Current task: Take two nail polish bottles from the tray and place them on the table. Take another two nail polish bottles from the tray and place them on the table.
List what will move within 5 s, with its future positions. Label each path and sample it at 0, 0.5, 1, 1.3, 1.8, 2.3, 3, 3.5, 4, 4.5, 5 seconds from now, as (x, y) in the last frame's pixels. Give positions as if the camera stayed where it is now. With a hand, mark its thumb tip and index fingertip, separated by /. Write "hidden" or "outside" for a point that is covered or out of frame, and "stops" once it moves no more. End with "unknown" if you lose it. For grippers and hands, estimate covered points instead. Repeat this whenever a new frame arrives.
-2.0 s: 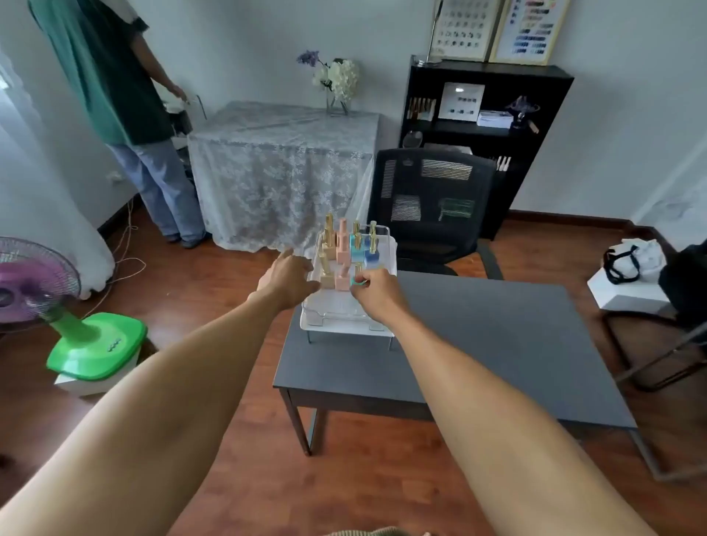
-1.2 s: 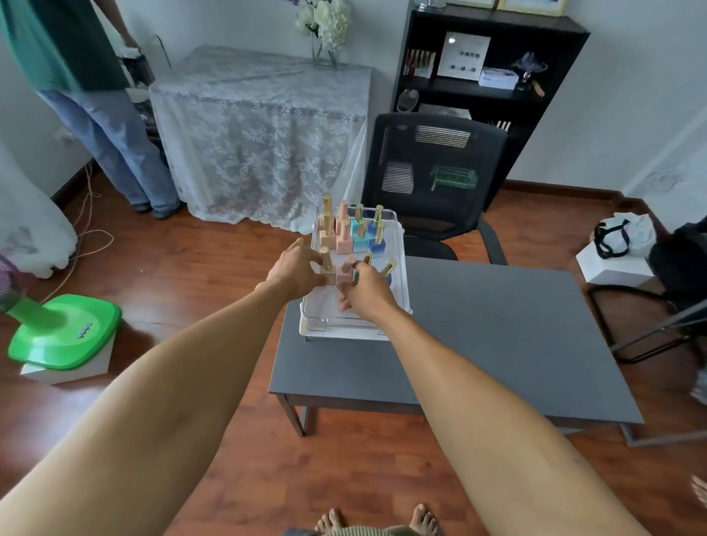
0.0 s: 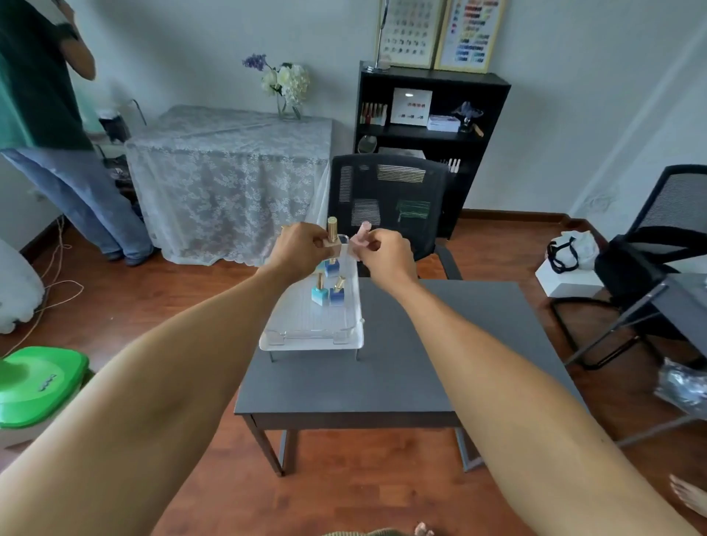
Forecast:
beige nail polish bottle with gold cap: (333, 240) (402, 256) (414, 287) (406, 301) (403, 310) stops
pink nail polish bottle with pink cap: (359, 239) (435, 258) (443, 288) (433, 303) (427, 311) stops
left hand: (335, 250)/(327, 247) (404, 266)/(397, 257) (414, 298)/(409, 294) (403, 311)/(402, 306) (396, 316)/(400, 312) (398, 317)/(401, 310) (400, 271)/(393, 278) (401, 257)/(385, 258) (323, 268)/(318, 254) (307, 288)/(311, 268) (319, 298)/(318, 280)
right hand: (356, 235)/(362, 252) (437, 257)/(440, 265) (448, 289)/(450, 288) (437, 302)/(441, 307) (434, 312)/(433, 313) (432, 317)/(426, 310) (460, 274)/(457, 278) (444, 261)/(443, 255) (382, 271)/(382, 265) (347, 298)/(349, 278) (339, 301)/(342, 287)

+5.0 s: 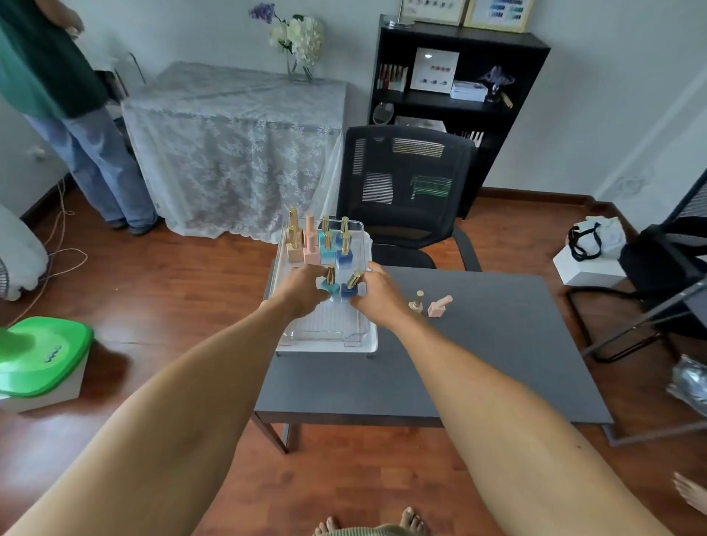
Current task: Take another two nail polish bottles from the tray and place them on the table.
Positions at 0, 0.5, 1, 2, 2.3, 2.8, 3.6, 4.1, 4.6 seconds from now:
turquoise nail polish bottle with gold cap: (329, 284) (325, 272) (357, 241) (485, 275) (486, 297) (478, 314) (475, 309) stops
dark blue nail polish bottle with gold cap: (350, 287) (351, 269) (407, 243) (515, 281) (515, 298) (505, 317) (500, 310) stops
left hand: (327, 294)/(326, 273) (322, 284)/(320, 272) (360, 252)/(353, 242) (482, 285)/(481, 278) (483, 306)/(482, 302) (471, 322)/(472, 323) (471, 318)/(467, 303) (466, 325)/(459, 315) (429, 329)/(422, 321)
right hand: (349, 298)/(352, 282) (341, 274)/(350, 275) (404, 251)/(409, 247) (511, 291)/(515, 285) (513, 307)/(511, 303) (504, 326)/(500, 320) (501, 320)/(497, 303) (517, 327)/(516, 323) (484, 333)/(482, 332)

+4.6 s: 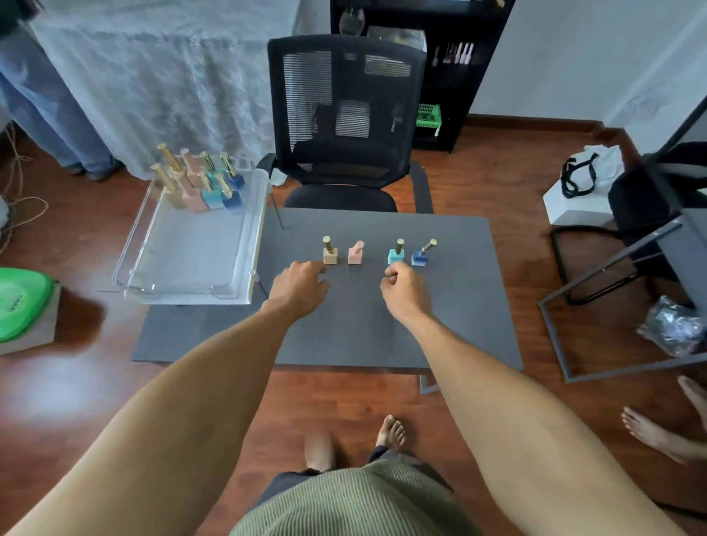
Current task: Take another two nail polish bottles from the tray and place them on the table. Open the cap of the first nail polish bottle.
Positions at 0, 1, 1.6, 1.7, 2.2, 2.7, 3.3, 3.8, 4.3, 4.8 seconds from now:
beige nail polish bottle with gold cap: (329, 252) (329, 252) (326, 255) (325, 256) (333, 259) (331, 252) (323, 237) (321, 232) stops
left hand: (323, 279)/(323, 270) (325, 293)/(307, 265) (322, 302)/(304, 275) (320, 302)/(304, 276) (318, 276)/(312, 255) (333, 261)/(335, 258) (323, 244)/(325, 244) (320, 239)/(322, 237) (316, 238)/(318, 241) (316, 238)/(318, 241)
right hand: (389, 282)/(386, 281) (339, 261)/(341, 246) (336, 262)/(328, 263) (336, 261)/(327, 263) (336, 264)/(331, 261) (353, 262)/(338, 248) (352, 233)/(343, 228) (347, 214)/(355, 239) (351, 229)/(346, 212) (350, 219)/(354, 241)

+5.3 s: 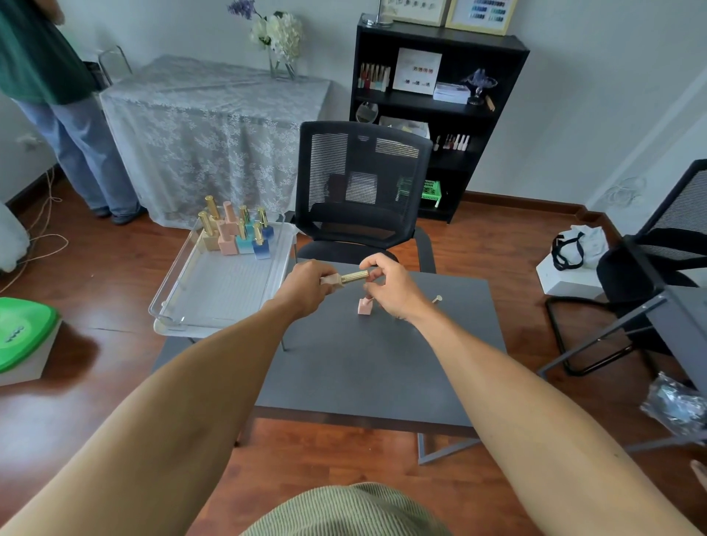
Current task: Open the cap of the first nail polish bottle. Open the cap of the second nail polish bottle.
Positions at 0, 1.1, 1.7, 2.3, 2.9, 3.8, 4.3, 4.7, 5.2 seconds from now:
beige nail polish bottle with gold cap: (341, 279) (341, 279) (342, 282) (343, 280) (345, 293) (337, 303) stops
left hand: (336, 284)/(339, 287) (337, 283)/(339, 286) (338, 283)/(337, 282) (337, 282)/(337, 285) (335, 322)/(319, 288) (335, 342)/(310, 313) stops
right hand: (370, 286)/(362, 272) (366, 284)/(359, 276) (367, 284)/(363, 292) (365, 281)/(364, 278) (358, 285)/(356, 289) (340, 293)/(339, 294) (351, 296)/(354, 289) (375, 314)/(378, 304) (370, 307)/(367, 306)

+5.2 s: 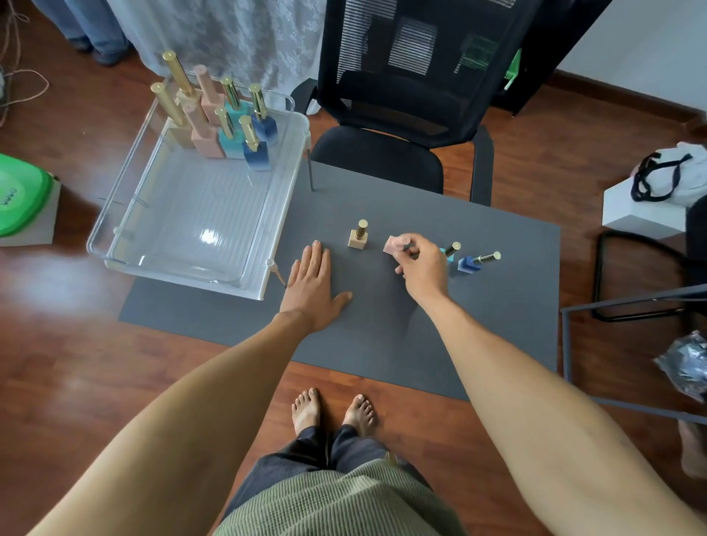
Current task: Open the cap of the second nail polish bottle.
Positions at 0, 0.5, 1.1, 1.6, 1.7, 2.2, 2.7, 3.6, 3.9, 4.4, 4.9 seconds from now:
pink nail polish bottle with pink cap: (395, 244) (398, 257) (391, 262) (381, 259) (382, 257) (391, 247) (393, 248) (388, 238) (389, 240) stops
left hand: (348, 289)/(322, 247) (344, 289)/(328, 270) (380, 276)/(378, 263) (377, 265)/(373, 255) (377, 264)/(376, 258) (380, 253)/(383, 249) (388, 255)/(388, 247) (384, 247)/(384, 241) (382, 247)/(385, 243) (381, 248)/(384, 247) (376, 250)/(380, 248)
right hand: (400, 250)/(397, 248) (396, 259)/(396, 256) (390, 270)/(386, 271) (411, 258)/(415, 256) (417, 254)/(415, 259) (427, 247)/(422, 236) (429, 230)/(429, 266) (425, 231)/(422, 248) (428, 225)/(423, 254) (423, 239)/(423, 260) (415, 258)/(417, 231)

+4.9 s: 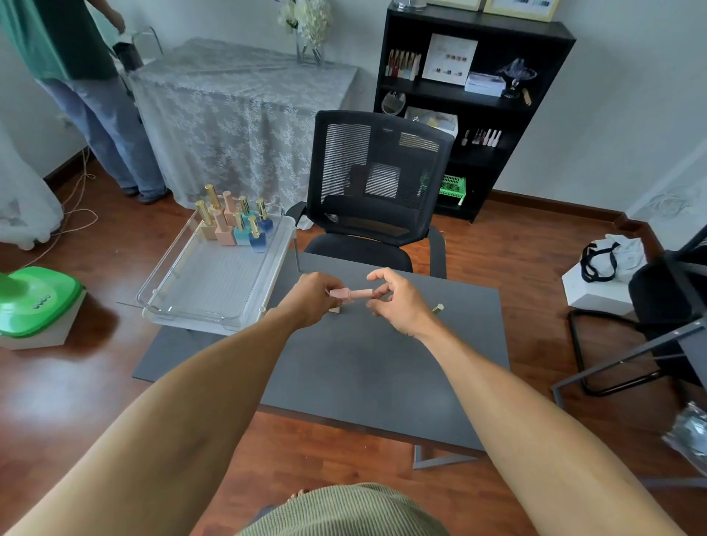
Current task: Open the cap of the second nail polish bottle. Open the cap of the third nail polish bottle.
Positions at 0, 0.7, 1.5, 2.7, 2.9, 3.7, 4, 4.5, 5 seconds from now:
pink nail polish bottle with pink cap: (348, 294) (350, 293) (352, 295) (370, 312) (367, 309) (362, 305) stops
left hand: (341, 299)/(345, 298) (343, 298)/(347, 297) (341, 297)/(344, 300) (343, 341)/(308, 308) (343, 342)/(308, 312) (343, 343)/(309, 313) (343, 342)/(308, 313) (343, 344)/(309, 313) (338, 348)/(309, 313)
right hand: (370, 303)/(369, 283) (369, 299)/(369, 290) (371, 292)/(369, 300) (378, 305)/(373, 309) (375, 303)/(371, 306) (363, 295)/(367, 289) (373, 319)/(379, 314) (400, 323)/(409, 303) (396, 318)/(397, 310)

